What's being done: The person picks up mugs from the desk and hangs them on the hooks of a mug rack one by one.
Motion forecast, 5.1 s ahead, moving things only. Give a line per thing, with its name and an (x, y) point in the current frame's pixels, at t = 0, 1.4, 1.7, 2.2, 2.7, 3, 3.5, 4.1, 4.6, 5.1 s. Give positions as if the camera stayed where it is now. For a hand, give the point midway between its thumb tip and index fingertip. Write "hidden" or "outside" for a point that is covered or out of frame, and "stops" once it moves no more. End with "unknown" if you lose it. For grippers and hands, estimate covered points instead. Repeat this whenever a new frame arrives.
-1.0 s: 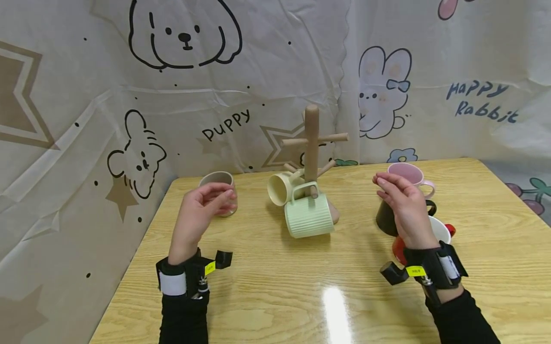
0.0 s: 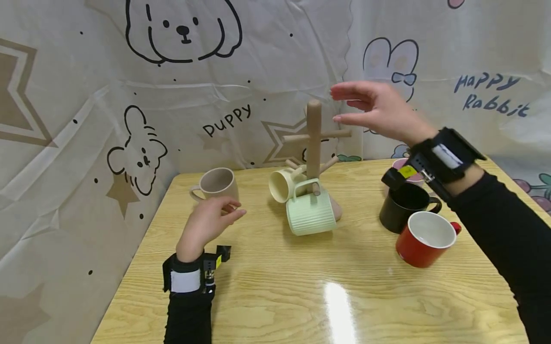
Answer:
right hand: (326, 111) (296, 121) (302, 121) (299, 119) (301, 118) (302, 116) (305, 121) (321, 98) (354, 173) (347, 197)

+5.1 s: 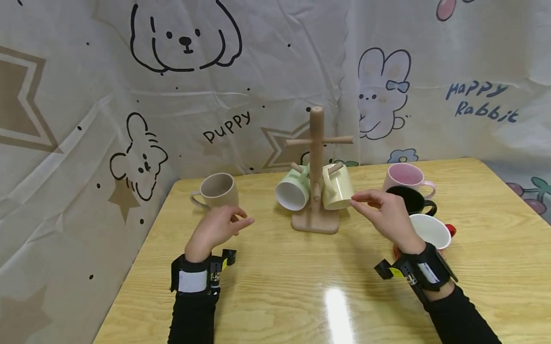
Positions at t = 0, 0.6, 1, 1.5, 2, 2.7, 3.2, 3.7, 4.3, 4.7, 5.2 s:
beige-gray mug: (220, 192) (220, 192) (220, 192) (220, 192) (220, 192) (221, 196) (227, 196) (230, 198) (262, 201) (283, 204) (308, 214)
left hand: (246, 217) (245, 219) (242, 219) (232, 215) (185, 193) (195, 195) (199, 195) (200, 197) (226, 198) (245, 200) (267, 206)

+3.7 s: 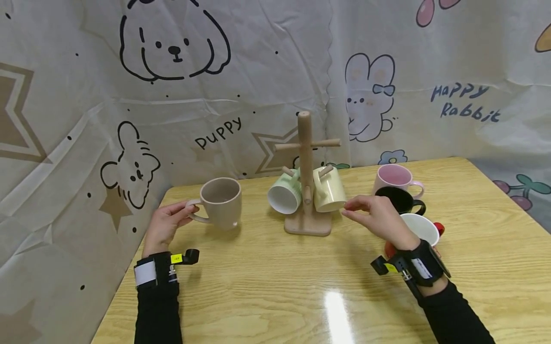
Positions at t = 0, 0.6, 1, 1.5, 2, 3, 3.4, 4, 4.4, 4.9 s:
beige-gray mug: (221, 203) (252, 204) (272, 207) (297, 216) (308, 231) (317, 238) (318, 238) (318, 238) (326, 239) (327, 227)
left hand: (192, 203) (217, 203) (236, 204) (258, 210) (270, 218) (277, 222) (279, 222) (278, 221) (260, 208) (258, 207)
right hand: (336, 210) (337, 209) (336, 210) (335, 209) (335, 209) (318, 216) (311, 221) (309, 222) (319, 221) (325, 215)

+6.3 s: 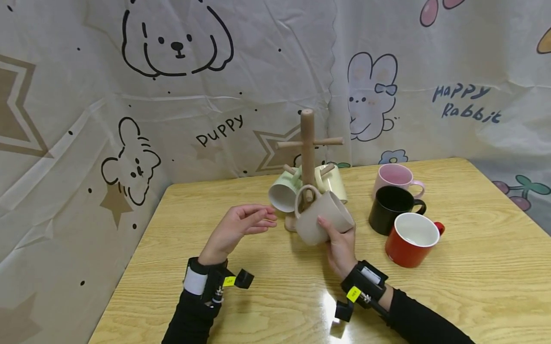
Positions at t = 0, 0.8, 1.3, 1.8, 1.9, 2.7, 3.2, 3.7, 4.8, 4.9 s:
beige-gray mug: (323, 218) (314, 217) stops
right hand: (320, 210) (313, 216) (312, 217) (314, 218) (316, 216) (353, 191) (360, 183) (350, 184) (404, 217) (419, 216)

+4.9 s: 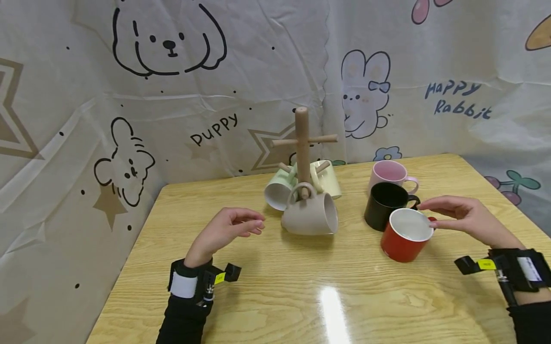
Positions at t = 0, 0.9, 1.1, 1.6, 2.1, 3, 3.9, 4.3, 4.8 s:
red mug with white inside: (407, 235) (407, 235) (406, 235) (403, 227) (384, 221) (326, 217) (302, 227) (301, 229) (298, 224)
left hand: (258, 218) (261, 223) (261, 223) (261, 223) (260, 223) (260, 222) (260, 222) (261, 220) (260, 197)
right hand: (413, 212) (416, 220) (417, 222) (418, 215) (401, 205) (348, 198) (325, 205) (320, 212) (318, 212)

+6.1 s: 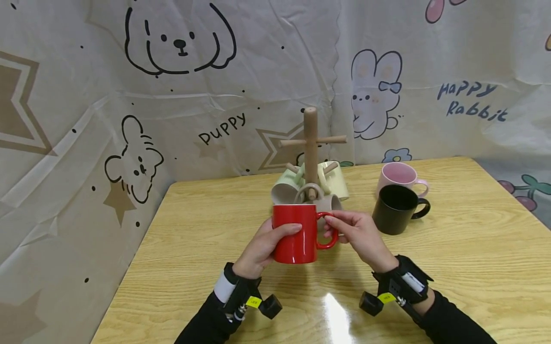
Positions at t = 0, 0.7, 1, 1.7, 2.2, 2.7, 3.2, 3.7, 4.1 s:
red mug with white inside: (295, 233) (292, 218) (265, 176) (261, 166) (265, 167) (268, 167) (277, 167) (280, 168) (282, 170)
left hand: (292, 218) (288, 203) (257, 165) (252, 151) (255, 153) (258, 154) (266, 155) stops
right hand: (317, 215) (334, 199) (351, 190) (346, 195) (344, 196) (343, 197) (342, 197) (341, 200) (339, 201)

